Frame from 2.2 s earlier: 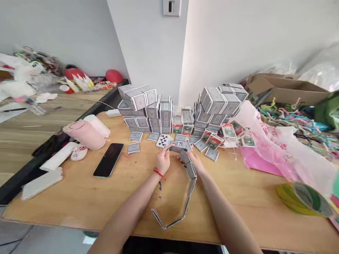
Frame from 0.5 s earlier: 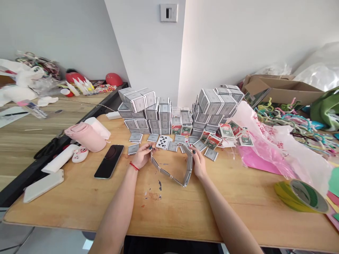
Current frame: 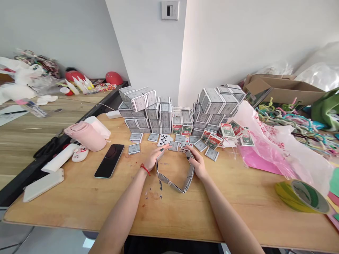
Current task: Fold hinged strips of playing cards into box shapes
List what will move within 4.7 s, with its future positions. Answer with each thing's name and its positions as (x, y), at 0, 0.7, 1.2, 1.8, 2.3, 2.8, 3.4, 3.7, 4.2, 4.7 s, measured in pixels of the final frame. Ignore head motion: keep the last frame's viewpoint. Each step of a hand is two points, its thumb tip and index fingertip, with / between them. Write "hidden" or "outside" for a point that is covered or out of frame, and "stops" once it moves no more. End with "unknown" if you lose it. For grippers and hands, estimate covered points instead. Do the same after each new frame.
left hand: (163, 152)/(170, 146) (171, 150)/(173, 145) (174, 153)/(174, 143) (175, 153)/(174, 150) (175, 153)/(173, 149) (175, 152)/(174, 149) (172, 153)/(175, 153) (174, 153)/(175, 153) stops
right hand: (189, 159)/(186, 148) (191, 159)/(186, 152) (193, 156)/(188, 151) (194, 152)/(190, 149) (194, 152)/(190, 148) (195, 152)/(191, 146) (196, 152)/(192, 146) (195, 152)/(192, 147) (191, 152)/(187, 147) (191, 152)/(187, 148)

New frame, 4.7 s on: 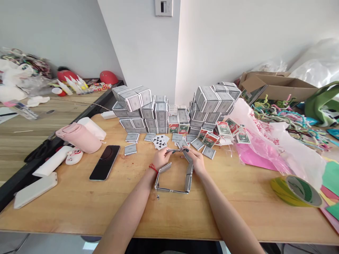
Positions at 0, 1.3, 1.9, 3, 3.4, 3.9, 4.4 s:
left hand: (172, 153)/(173, 152) (173, 153)/(175, 150) (176, 154)/(179, 151) (171, 149)/(178, 146) (170, 147)/(173, 143) (163, 147)/(163, 140) (160, 146)/(163, 142)
right hand: (187, 151)/(183, 148) (185, 152)/(181, 149) (185, 152)/(180, 147) (184, 153)/(186, 157) (186, 151)/(184, 151) (192, 150)/(189, 148) (194, 150)/(191, 147)

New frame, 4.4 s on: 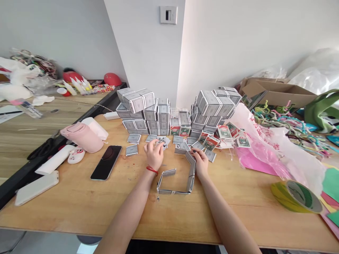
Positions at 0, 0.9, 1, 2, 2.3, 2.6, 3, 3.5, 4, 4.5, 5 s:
hinged strip of playing cards: (182, 193) (184, 196) (184, 196) (182, 193) (175, 192) (174, 193) (171, 192) (169, 191) (167, 193) (165, 195) (166, 198)
black-suit playing card: (158, 143) (180, 149) (180, 149) (185, 144) (185, 149) (188, 150) (185, 150) (182, 150) (184, 149) (179, 154) (177, 155)
left hand: (162, 147)/(164, 144) (172, 157)/(177, 161) (173, 157)/(176, 161) (168, 175)/(171, 167) (165, 162)/(167, 159) (165, 160)/(166, 158) (160, 156)/(167, 150) (163, 153)/(167, 149) (162, 152)/(165, 149) (162, 152)/(165, 149) (164, 153)/(167, 151)
right hand: (195, 152)/(192, 150) (189, 158)/(187, 148) (188, 158)/(186, 149) (191, 154)/(191, 145) (191, 153)/(192, 149) (191, 152)/(195, 146) (187, 154)/(189, 152) (185, 155)/(183, 155) (186, 155)/(184, 154) (184, 157)/(180, 156) (188, 160)/(180, 157)

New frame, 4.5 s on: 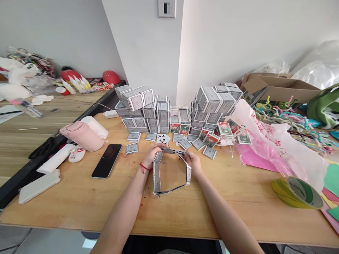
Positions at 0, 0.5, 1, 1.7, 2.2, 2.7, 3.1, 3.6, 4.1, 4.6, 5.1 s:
hinged strip of playing cards: (166, 192) (167, 195) (168, 196) (169, 199) (169, 198) (169, 198) (168, 196) (176, 200) (176, 201) (178, 200) (179, 196)
black-suit playing card: (179, 152) (177, 153) (176, 153) (175, 154) (174, 153) (174, 146) (175, 151) (175, 154) (175, 155) (174, 154) (171, 151)
left hand: (162, 150)/(165, 146) (163, 151)/(167, 148) (165, 152)/(172, 149) (168, 153)/(174, 152) (168, 154)/(173, 151) (170, 149)/(169, 148) (173, 151)/(172, 151) (176, 154)/(173, 152) (177, 155)/(177, 155) (176, 153)/(175, 153) (167, 154)/(170, 150)
right hand: (184, 155)/(180, 154) (188, 158)/(180, 154) (186, 157)/(178, 155) (180, 158)/(174, 155) (179, 159)/(174, 156) (183, 153)/(181, 147) (179, 154)/(178, 147) (177, 155)/(174, 156) (179, 157)/(177, 160) (177, 156)/(174, 158) (184, 151)/(183, 153)

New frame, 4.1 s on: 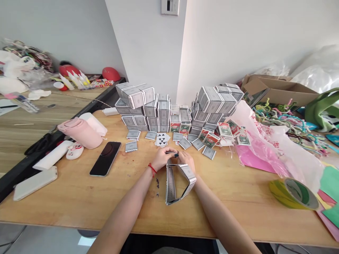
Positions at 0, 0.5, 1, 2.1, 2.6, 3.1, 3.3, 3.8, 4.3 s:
hinged strip of playing cards: (175, 200) (176, 199) (178, 195) (179, 173) (176, 180) (178, 189) (179, 192) (178, 195) (178, 195)
left hand: (177, 155)/(176, 154) (176, 153)/(175, 152) (167, 153)/(170, 149) (137, 144)/(141, 141) (152, 146)/(154, 143) (164, 155)/(167, 155) (166, 158)/(169, 158) (167, 162)/(170, 164) (165, 161)/(169, 162)
right hand: (178, 156)/(176, 159) (176, 156)/(174, 157) (183, 150)/(183, 152) (216, 146)/(215, 150) (197, 160)/(194, 157) (192, 151)/(186, 154) (187, 156)/(182, 159) (185, 162)/(181, 166) (183, 165)/(180, 171)

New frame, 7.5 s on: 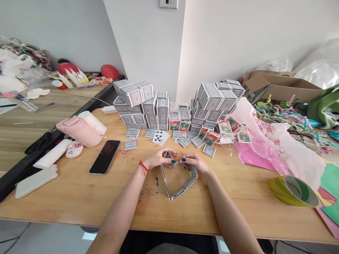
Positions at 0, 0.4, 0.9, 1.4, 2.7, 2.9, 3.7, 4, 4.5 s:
hinged strip of playing cards: (177, 193) (176, 190) (175, 190) (175, 190) (176, 188) (175, 188) (176, 189) (176, 189) (172, 188)
left hand: (174, 162)/(176, 155) (175, 160)/(175, 154) (176, 158)/(175, 151) (176, 159)/(176, 149) (175, 158)/(176, 147) stops
right hand: (184, 160)/(182, 163) (184, 161)/(183, 164) (184, 157)/(184, 159) (184, 157)/(186, 160) (184, 157)/(180, 156) (184, 158)/(180, 155) (184, 159)/(180, 156) (184, 160)/(180, 156) (184, 157)/(182, 157)

